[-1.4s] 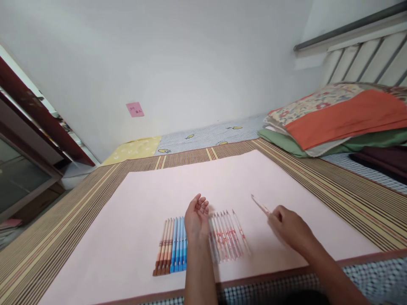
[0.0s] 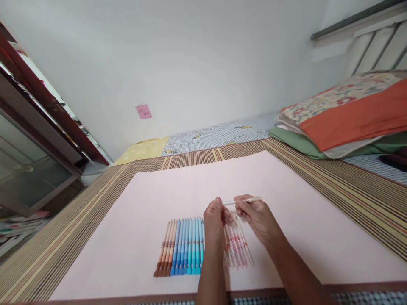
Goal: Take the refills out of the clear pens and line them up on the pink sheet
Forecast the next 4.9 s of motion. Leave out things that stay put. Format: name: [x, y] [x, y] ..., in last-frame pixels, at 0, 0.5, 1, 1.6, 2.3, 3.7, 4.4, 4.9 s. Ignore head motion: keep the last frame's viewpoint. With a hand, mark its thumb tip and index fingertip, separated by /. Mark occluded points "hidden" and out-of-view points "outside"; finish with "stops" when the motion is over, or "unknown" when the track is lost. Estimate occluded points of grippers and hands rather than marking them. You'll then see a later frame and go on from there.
clear pen with red print: [245, 201] [247, 200] [247, 200] [247, 202] [244, 204] [225, 226] [229, 226] [229, 226]
white pen refill: hidden hidden hidden hidden hidden [220, 195] [232, 200] [235, 194]
left hand: [219, 196]/[225, 209] [220, 196]/[227, 204] [222, 198]/[225, 204] [225, 201]/[226, 203] [218, 197]/[224, 203] [208, 199]/[212, 198] [218, 204]/[216, 201] [217, 204]/[215, 198]
right hand: [236, 199]/[235, 201] [238, 198]/[236, 201] [238, 198]/[236, 200] [236, 201]/[234, 201] [232, 203]/[232, 202] [224, 209]/[224, 206] [241, 196]/[240, 196] [247, 195]/[245, 195]

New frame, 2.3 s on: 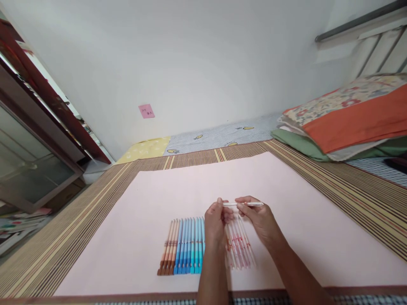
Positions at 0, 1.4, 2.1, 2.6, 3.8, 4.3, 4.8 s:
clear pen with red print: [248, 204] [228, 227] [232, 226] [232, 226] [230, 232] [233, 233] [228, 230]
white pen refill: hidden [223, 196] [235, 200] [239, 194] [221, 206] [222, 205] [219, 206]
translucent pen grip section: hidden [214, 202] [220, 203] [219, 203] [222, 209] [224, 204] [223, 185]
left hand: [222, 197]/[227, 203] [212, 199]/[215, 199] [221, 205]/[219, 201] [220, 204]/[218, 198] [222, 202]/[221, 204] [228, 206]/[226, 207] [217, 202]/[216, 210]
right hand: [236, 204]/[236, 202] [227, 210]/[228, 206] [245, 196]/[244, 197] [250, 195]/[249, 196] [229, 211]/[226, 208] [230, 206]/[228, 206] [227, 187]/[227, 185]

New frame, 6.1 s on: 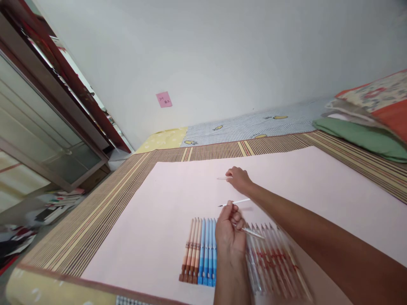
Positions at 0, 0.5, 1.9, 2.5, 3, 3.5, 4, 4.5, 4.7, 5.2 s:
white pen refill: [234, 202] [235, 203] [223, 189] [224, 187] [225, 184] stops
right hand: [228, 178]/[227, 177] [230, 177]/[227, 179] [231, 191]/[231, 193] [233, 188]/[233, 189] [232, 184]/[234, 185] [232, 183]/[232, 185] [230, 182]/[229, 180] [230, 181]/[228, 181] [232, 180]/[228, 181] [227, 182]/[225, 180]

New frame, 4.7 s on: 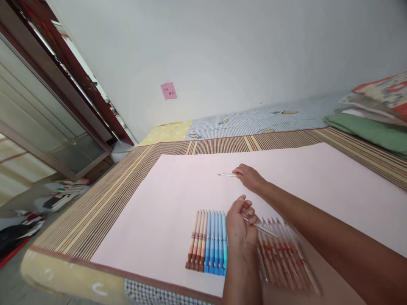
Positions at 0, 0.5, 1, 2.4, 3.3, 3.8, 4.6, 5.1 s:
clear pen with red print: [264, 230] [264, 230] [263, 230] [263, 229] [264, 229] [262, 229] [252, 216] [248, 205]
left hand: [246, 194]/[244, 199] [246, 195]/[244, 199] [244, 197]/[243, 198] [243, 198]/[243, 197] [242, 198]/[243, 198] [242, 198]/[242, 197] [211, 196]/[224, 192] [210, 198]/[220, 193]
right hand: [238, 175]/[233, 176] [232, 176]/[231, 174] [233, 175]/[231, 176] [242, 176]/[237, 175] [233, 176]/[229, 173] [233, 175]/[229, 175] [247, 216]/[249, 220] [248, 203]/[248, 206]

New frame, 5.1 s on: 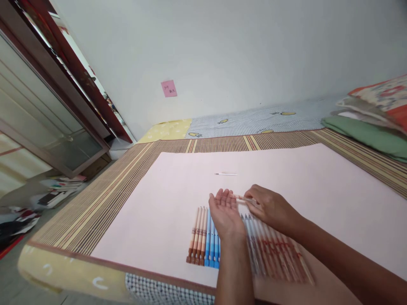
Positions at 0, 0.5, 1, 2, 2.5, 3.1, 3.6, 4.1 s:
clear pen with red print: [247, 202] [231, 176] [230, 176] [230, 175] [229, 174] [233, 175] stops
left hand: [210, 195]/[220, 190] [212, 196]/[216, 193] [215, 196]/[220, 192] [219, 195]/[225, 192] [221, 196]/[226, 192] stops
right hand: [247, 200]/[247, 203] [235, 177]/[234, 177] [235, 176]/[234, 177] [229, 173]/[227, 170] [231, 172]/[225, 168] [247, 175]/[244, 175] stops

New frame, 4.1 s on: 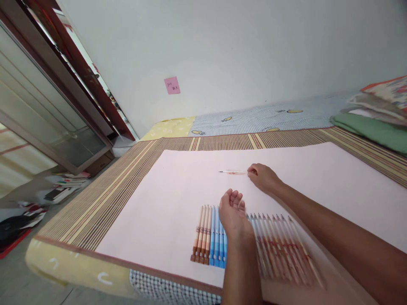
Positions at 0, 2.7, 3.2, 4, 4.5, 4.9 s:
clear pen with red print: [307, 253] [307, 253] [312, 243] [308, 229] [283, 188] [284, 189]
right hand: [250, 173]/[249, 174] [315, 269]/[302, 262] [322, 251]/[317, 247] [323, 242]/[321, 244] [296, 187]/[292, 188] [284, 185]/[274, 186]

